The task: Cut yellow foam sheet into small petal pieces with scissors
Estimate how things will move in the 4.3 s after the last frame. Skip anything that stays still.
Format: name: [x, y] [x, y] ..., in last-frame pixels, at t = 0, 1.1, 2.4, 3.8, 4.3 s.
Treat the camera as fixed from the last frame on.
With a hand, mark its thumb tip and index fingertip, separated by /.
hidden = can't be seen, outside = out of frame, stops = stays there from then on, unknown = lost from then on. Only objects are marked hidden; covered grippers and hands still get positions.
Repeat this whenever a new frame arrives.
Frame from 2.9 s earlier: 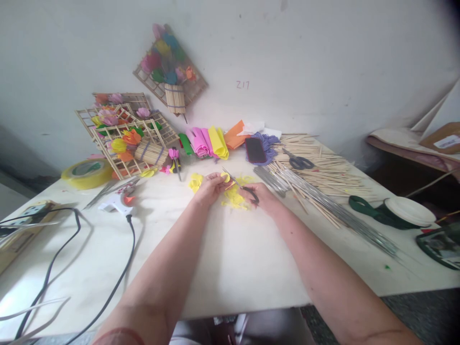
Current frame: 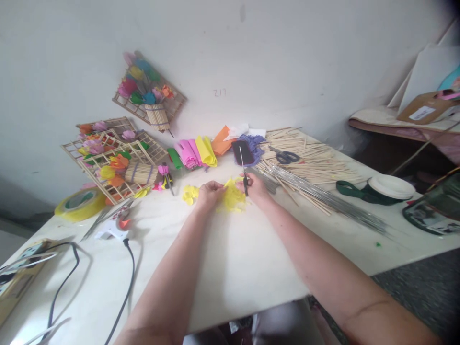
black-handled scissors: hidden [241, 175] [240, 183] [233, 193] [233, 193]
left hand: [227, 188]/[223, 190] [217, 181]/[215, 184] [224, 184]/[223, 184] [217, 183]/[213, 186] [218, 184]/[214, 186]

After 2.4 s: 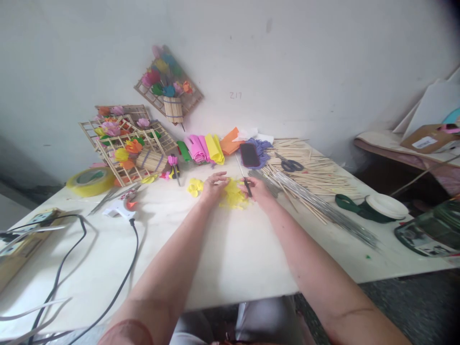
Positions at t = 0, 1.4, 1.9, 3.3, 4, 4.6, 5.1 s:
black-handled scissors: [246, 182] [238, 191] stops
right hand: [236, 186]/[239, 181] [234, 189]/[237, 196] stops

